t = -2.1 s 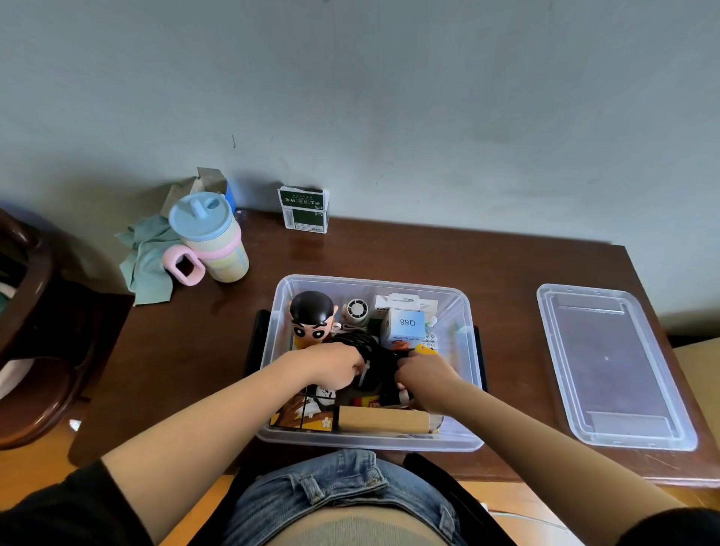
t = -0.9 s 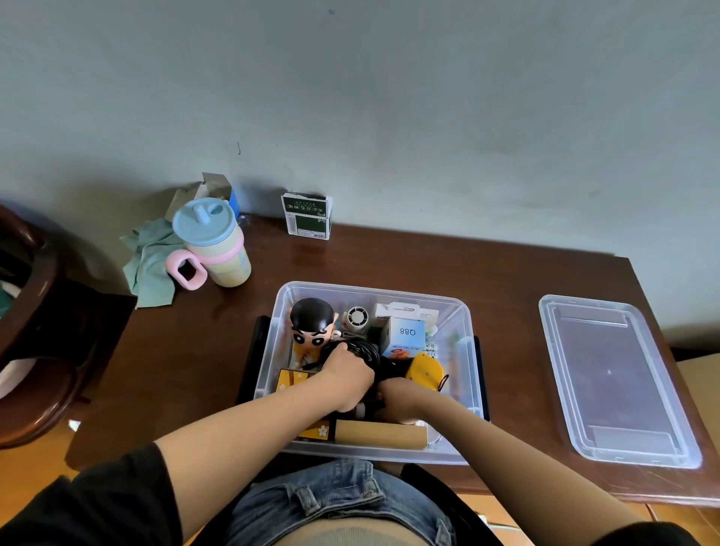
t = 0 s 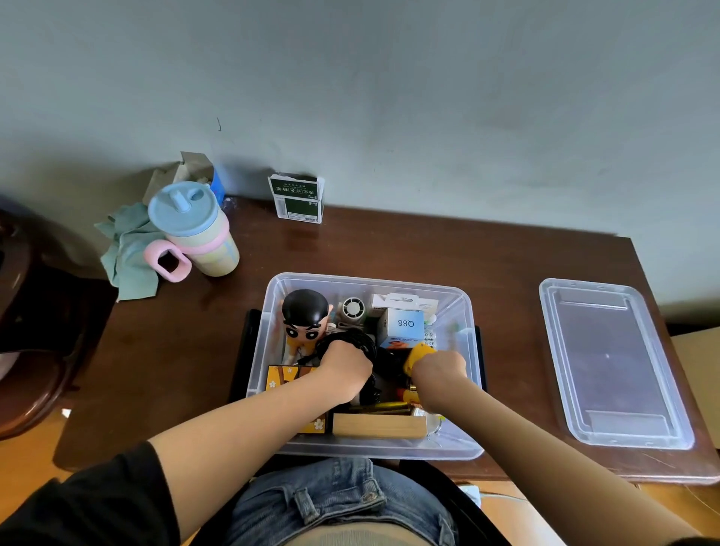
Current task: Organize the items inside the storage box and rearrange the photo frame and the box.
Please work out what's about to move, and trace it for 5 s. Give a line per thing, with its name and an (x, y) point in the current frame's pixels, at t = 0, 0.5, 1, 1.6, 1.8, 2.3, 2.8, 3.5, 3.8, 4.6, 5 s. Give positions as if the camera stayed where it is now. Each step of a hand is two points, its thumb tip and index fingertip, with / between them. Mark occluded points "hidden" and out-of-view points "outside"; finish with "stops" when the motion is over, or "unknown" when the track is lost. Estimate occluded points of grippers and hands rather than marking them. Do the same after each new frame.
yellow Carmex tube with red cap: hidden hidden hidden hidden hidden (398, 392) (408, 403) (379, 396) (397, 391) (394, 395) (404, 385)
yellow utility knife: (394, 403) (401, 396) (410, 389) (415, 407) (417, 410) (437, 416) (437, 375) (459, 434) (456, 426) stops
left hand: (345, 358)/(347, 366) (348, 361)/(351, 364) (349, 367)/(348, 364) (349, 361)/(352, 361) (347, 379)/(353, 378) (360, 379)/(376, 379) (385, 388)/(387, 388) (374, 366)/(381, 368) (383, 372)/(384, 365) (364, 369)/(373, 385) (383, 365)/(378, 370)
right hand: (430, 381)/(430, 388) (398, 388)/(391, 392) (444, 376)/(444, 377) (387, 395)/(378, 397) (395, 383)/(393, 391) (425, 388)/(427, 389) (435, 380)/(428, 380) (440, 396)/(446, 407) (436, 379)/(433, 386) (418, 380)/(432, 340) (418, 380)/(438, 347)

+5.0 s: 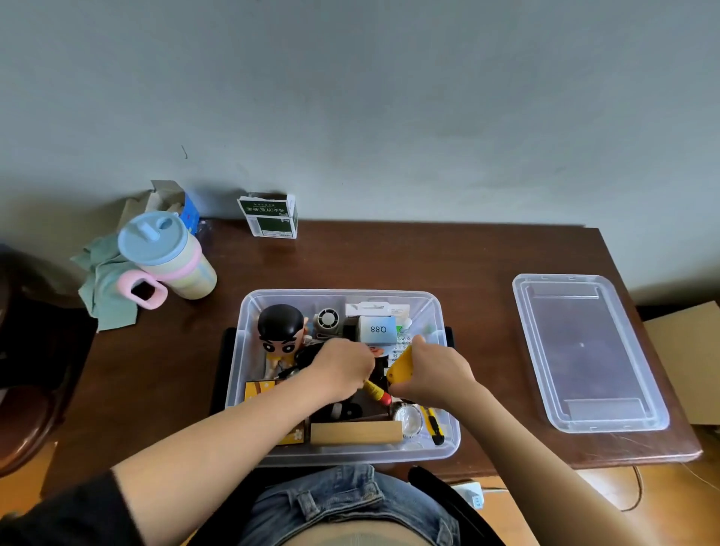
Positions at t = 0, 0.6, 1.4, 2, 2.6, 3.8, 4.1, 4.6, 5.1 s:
coiled black cable: (311, 356) (311, 356) (311, 356) (311, 356) (311, 356) (311, 356) (311, 356) (311, 356) (340, 384)
yellow and black toy: (399, 366) (377, 374) (350, 338) (357, 362) (373, 366) (378, 365) (379, 367) (375, 366) (370, 363)
yellow Carmex tube with red cap: (377, 392) (280, 393) (275, 407) stops
left hand: (361, 373)/(356, 378) (283, 395)/(286, 373) (355, 337)/(357, 312) (365, 346)/(369, 334) (371, 366)/(378, 341) (369, 366)/(366, 352) (360, 361)/(370, 348) (344, 362)/(362, 352) (323, 352)/(334, 346)
right hand: (394, 385)/(413, 351) (369, 403)/(381, 365) (389, 375)/(374, 357) (390, 376)/(391, 369) (381, 396)/(391, 371) (418, 379)/(413, 387) (409, 389)/(408, 394) (372, 377)/(383, 394) (370, 367)/(368, 371)

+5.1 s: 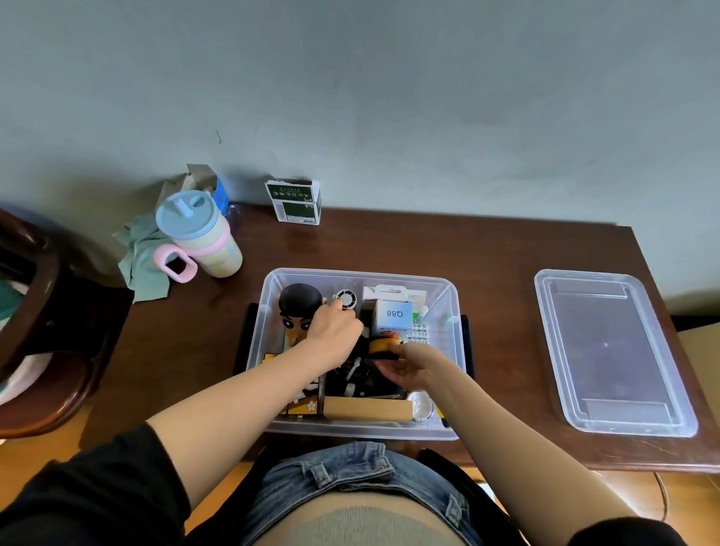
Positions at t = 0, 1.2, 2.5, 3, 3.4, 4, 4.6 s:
coiled black cable: (353, 358) (354, 352) (336, 331) stops
yellow utility knife: (442, 415) (442, 415) (442, 415) (442, 415) (442, 415) (430, 378) (420, 347)
small clear round jar: (419, 405) (419, 405) (419, 406) (419, 409) (413, 389) (388, 366) (389, 362)
left hand: (339, 332)/(350, 328) (334, 324)/(344, 326) (381, 348)/(386, 340) (378, 351)/(384, 344) (386, 355)/(391, 349) (373, 358)/(379, 357) (377, 365)/(385, 365)
right hand: (384, 350)/(382, 354) (410, 362)/(406, 367) (423, 374)/(421, 378) (422, 375)/(415, 380) (418, 370)/(415, 370) (412, 363)/(399, 348) (406, 386)/(408, 379)

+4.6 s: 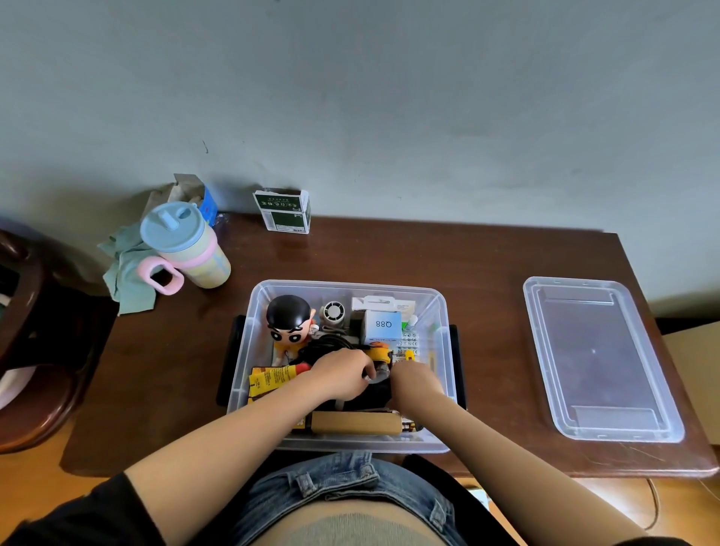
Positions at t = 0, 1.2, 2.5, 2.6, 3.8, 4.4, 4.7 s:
yellow Carmex tube with red cap: (276, 377) (276, 377) (370, 383) (373, 390) (368, 405) (373, 406) (374, 407)
yellow utility knife: (409, 358) (416, 412) (416, 412) (416, 412) (416, 412) (416, 412) (416, 403)
left hand: (366, 376)/(374, 375) (352, 389)/(369, 395) (356, 375)/(362, 374) (354, 380)/(352, 390) (333, 405)/(342, 417) (329, 403)/(337, 416) (334, 394)/(352, 403)
right hand: (396, 396)/(398, 389) (393, 394)/(401, 392) (379, 388)/(382, 376) (382, 391)/(386, 382) (388, 400)/(386, 400) (416, 397)/(408, 402) (422, 364)/(411, 368)

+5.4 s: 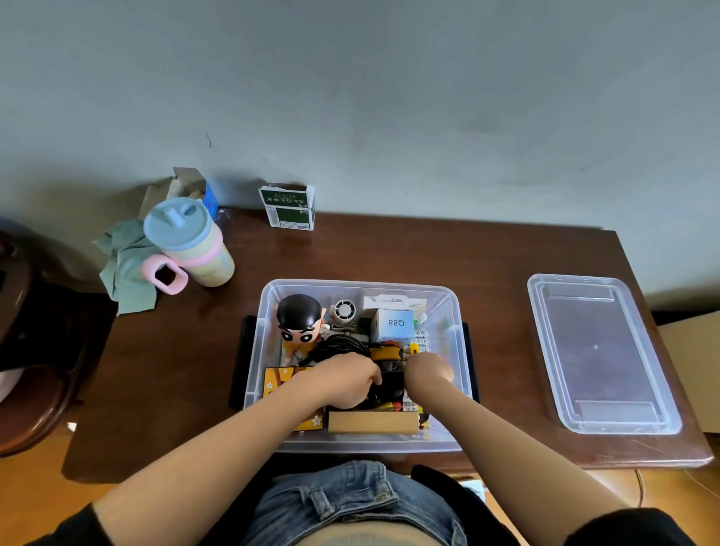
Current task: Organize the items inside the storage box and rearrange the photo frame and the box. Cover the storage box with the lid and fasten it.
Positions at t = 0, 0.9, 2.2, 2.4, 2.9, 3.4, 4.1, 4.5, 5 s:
clear plastic lid: (601, 351) (601, 351) (601, 351) (601, 351) (601, 351) (601, 356) (655, 308) (595, 283) (461, 299)
clear storage box with black latches: (358, 365) (361, 365) (372, 351) stops
yellow utility knife: (417, 377) (423, 353) stops
left hand: (367, 372)/(382, 374) (267, 334)/(249, 310) (288, 311)/(279, 284) (360, 305)/(375, 295) (582, 377)/(594, 383) (575, 408)/(572, 397) (604, 354)/(605, 329) (584, 311)/(593, 294) (408, 335)/(423, 328)
right hand: (425, 382)/(416, 377) (448, 357)/(458, 335) (397, 351)/(382, 348) (482, 367)/(467, 362) (653, 434)/(642, 422) (661, 427)/(643, 435) outside/(716, 362) (680, 345)/(674, 338) (559, 282)/(548, 281)

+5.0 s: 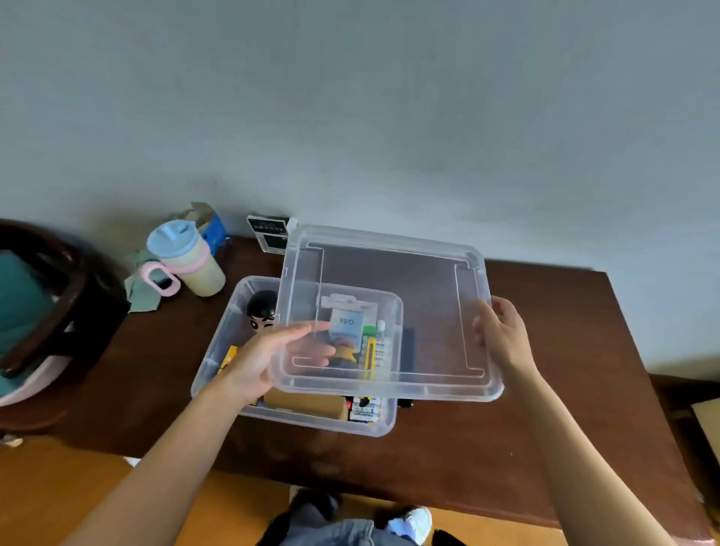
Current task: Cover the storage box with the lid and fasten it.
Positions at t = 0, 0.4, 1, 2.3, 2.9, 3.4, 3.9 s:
clear plastic lid: (386, 312) (313, 337) (312, 349) (319, 351) stops
left hand: (307, 327)/(329, 326) (223, 322)/(221, 322) (227, 342)/(227, 324) (218, 309)/(223, 314) (212, 301)/(231, 315) (215, 288)/(231, 294) (218, 295)/(243, 311)
right hand: (480, 302)/(475, 302) (397, 324)/(407, 312) (395, 338)/(406, 321) (408, 335)/(413, 339) (406, 336)/(396, 356) (415, 324)/(402, 345) (402, 336)/(391, 347)

